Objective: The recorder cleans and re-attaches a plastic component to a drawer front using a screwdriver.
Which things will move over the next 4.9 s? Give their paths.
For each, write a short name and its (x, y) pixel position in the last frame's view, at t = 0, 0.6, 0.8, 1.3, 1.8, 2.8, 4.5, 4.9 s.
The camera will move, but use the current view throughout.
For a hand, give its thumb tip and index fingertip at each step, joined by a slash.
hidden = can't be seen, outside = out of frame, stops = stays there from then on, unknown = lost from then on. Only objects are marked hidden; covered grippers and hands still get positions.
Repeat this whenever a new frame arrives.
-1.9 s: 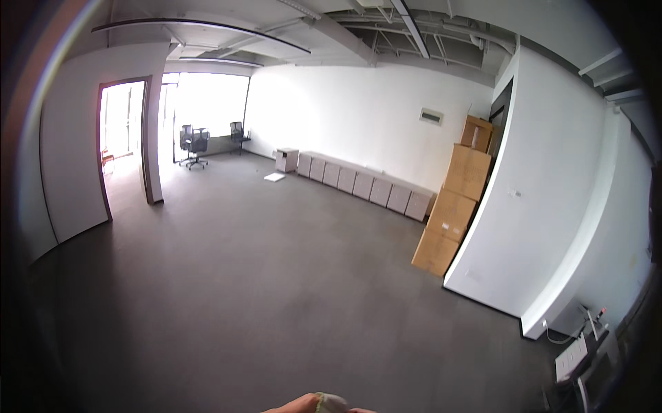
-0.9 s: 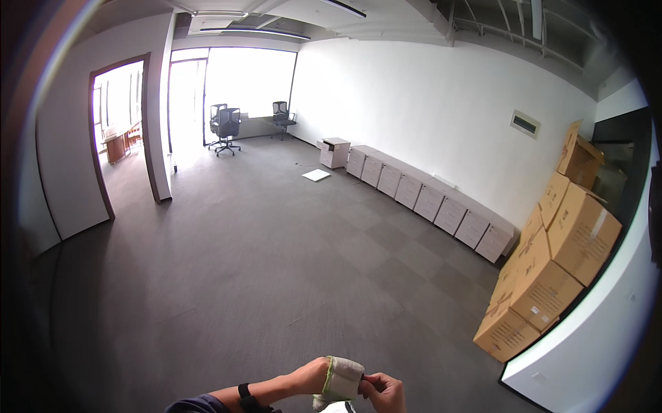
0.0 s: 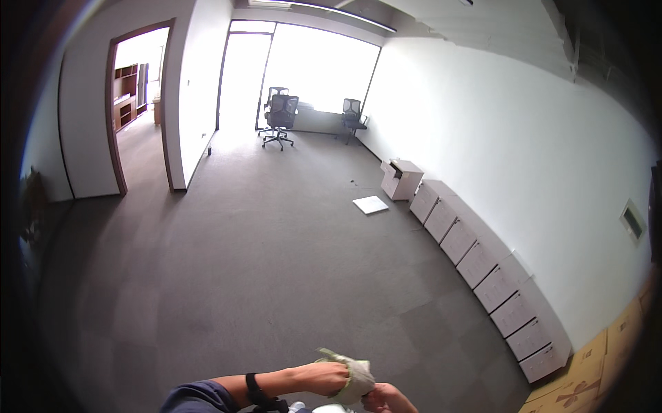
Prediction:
beige cloth with green trim: (353, 377) (344, 239) (336, 205) (351, 166) (357, 153) (348, 139) (357, 165) (355, 163)
black plastic lock cylinder: (313, 374) (357, 231) (346, 198) hidden hidden (410, 128) hidden hidden
left hand: (341, 393)/(354, 388) (346, 245)/(351, 238) (341, 212)/(343, 203) (352, 171)/(358, 168) (355, 155)/(358, 154) (347, 139)/(348, 137) (355, 157)/(355, 157) (355, 156)/(355, 155)
right hand: (369, 382)/(364, 392) (356, 233)/(358, 231) (346, 200)/(347, 200) (360, 167)/(357, 171) (363, 152)/(361, 154) (409, 125)/(411, 129) unknown

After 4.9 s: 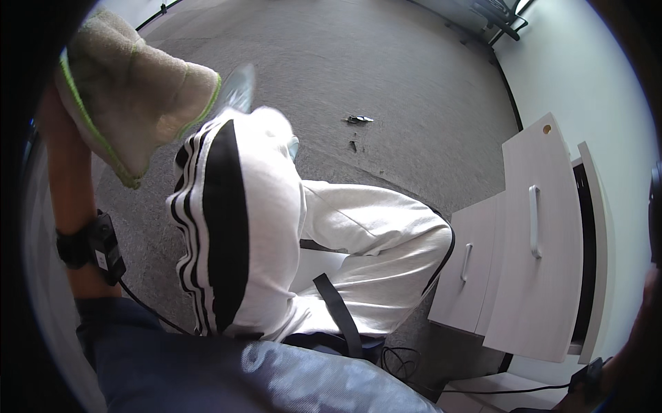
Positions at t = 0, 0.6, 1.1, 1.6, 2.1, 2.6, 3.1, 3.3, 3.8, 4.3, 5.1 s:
beige cloth with green trim: (132, 91) (361, 30) (384, 56) (390, 100) (374, 120) (373, 120) (376, 119) (373, 119) (370, 122) (363, 125) (349, 149)
black plastic lock cylinder: hidden hidden (474, 131) (421, 99) (405, 112) (393, 119) (393, 122) (390, 124) (399, 125) (389, 131) (389, 128)
left hand: (100, 26)/(121, 6) outside (367, 4)/(387, 14) (387, 124)/(397, 94) (380, 132)/(388, 119) (375, 110)/(386, 116) (383, 118)/(392, 116) (382, 117)/(390, 116) (382, 132)/(388, 125) (376, 135)/(381, 130) (353, 162)/(344, 133)

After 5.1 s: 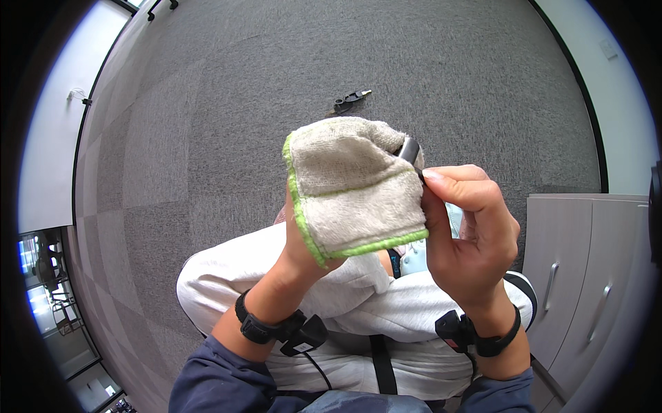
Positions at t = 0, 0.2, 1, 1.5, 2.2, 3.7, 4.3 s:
black plastic lock cylinder: (412, 157) (414, 167) (413, 171) (409, 168) (407, 177) (394, 171) (395, 166)
left hand: (371, 216)/(332, 157) (378, 201)/(346, 143) (358, 210)/(329, 153) (368, 192)/(378, 158) (372, 202)/(366, 150) (358, 232)/(330, 173) (365, 230)/(341, 175)
right hand: (425, 190)/(430, 177) (426, 193)/(437, 170) (438, 195)/(437, 167) (438, 186)/(422, 159) (404, 211)/(418, 168) (412, 194)/(406, 174) (399, 204)/(403, 179)

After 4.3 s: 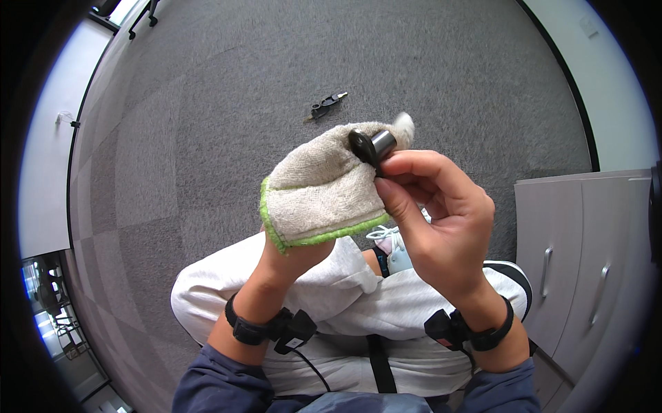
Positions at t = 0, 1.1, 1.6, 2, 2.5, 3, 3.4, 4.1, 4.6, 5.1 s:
beige cloth with green trim: (326, 188) (346, 188) (309, 156) (353, 184) (328, 174) (336, 193) (208, 131) (236, 147) stops
black plastic lock cylinder: (370, 148) (388, 166) (427, 150) (395, 165) (381, 172) (386, 189) (481, 133) (481, 97) outside hidden
left hand: (351, 225)/(320, 168) (357, 234)/(317, 171) (253, 148)/(276, 116) (359, 223)/(351, 170) (322, 164)/(337, 130) (334, 206)/(313, 150) (189, 142)/(183, 125) (403, 279)/(408, 231) (462, 401)/(454, 388) outside
right hand: (379, 188)/(380, 160) (384, 183)/(393, 173) (446, 159)/(426, 166) (393, 184)/(402, 182) (391, 184)/(399, 172) (389, 183)/(398, 175) (511, 139)/(493, 114) (508, 100)/(497, 89) unknown

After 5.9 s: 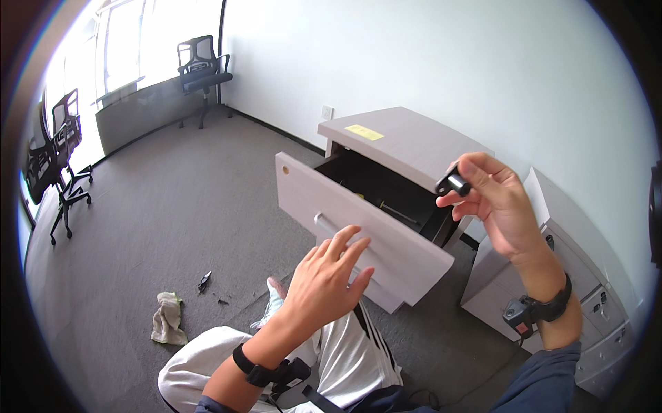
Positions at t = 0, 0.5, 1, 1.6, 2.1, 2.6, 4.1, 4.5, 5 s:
black plastic lock cylinder: (454, 183) (360, 142) (313, 125) (392, 94) (332, 140) (317, 143) (291, 171) (284, 172) (265, 173)
grey top drawer with handle: (357, 229) (336, 243) (327, 243) stops
small black ring: (201, 284) (201, 284) (201, 284) (205, 284) (205, 264) (210, 212) (259, 188) (255, 186) (251, 187)
left hand: (370, 273)/(365, 245) (344, 276)/(332, 272) (180, 237)/(179, 231) (207, 287)/(203, 284) (189, 235)/(194, 233) (201, 221)/(205, 196) (269, 203)/(253, 184) (281, 225)/(256, 192) (274, 226)/(254, 193)
right hand: (468, 160)/(455, 166) (375, 130)/(365, 135) (323, 119)/(314, 126) (404, 100)/(387, 95) (344, 135)/(332, 140) (327, 136)/(317, 142) (303, 163)/(299, 167) (295, 165)/(295, 168) (272, 170)/(274, 178)

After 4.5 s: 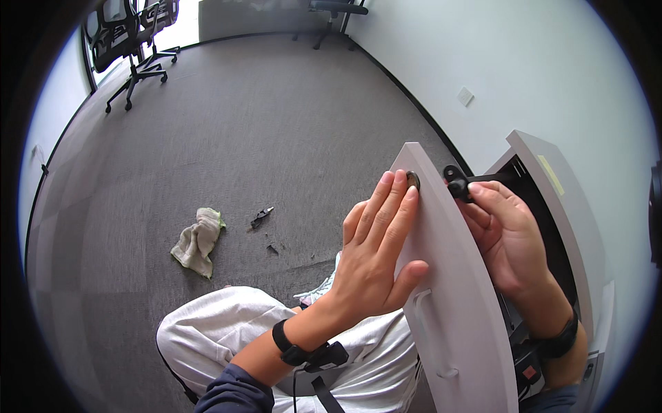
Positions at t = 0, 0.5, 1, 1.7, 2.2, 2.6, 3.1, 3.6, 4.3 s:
black plastic lock cylinder: (457, 184) (432, 170) (425, 175) (415, 182) (414, 184) (414, 182) (421, 181) (420, 189) (389, 186)
small screw: (267, 235) (267, 235) (267, 235) (267, 235) (267, 235) (267, 235) (267, 235) (283, 238) (279, 165)
left hand: (427, 262)/(408, 190) (418, 259)/(407, 191) (424, 259)/(411, 193) (425, 257)/(420, 194) (406, 219)/(400, 181) (405, 198)/(400, 173) (262, 228)/(262, 227) (287, 249)/(285, 246) (266, 161)/(276, 167)
right hand: (479, 186)/(473, 186) (447, 174)/(437, 180) (448, 189)/(432, 185) (458, 187)/(432, 177) (442, 214)/(428, 182) (444, 211)/(433, 180) (447, 214)/(445, 182) (444, 240)/(454, 188) (417, 258)/(406, 191)

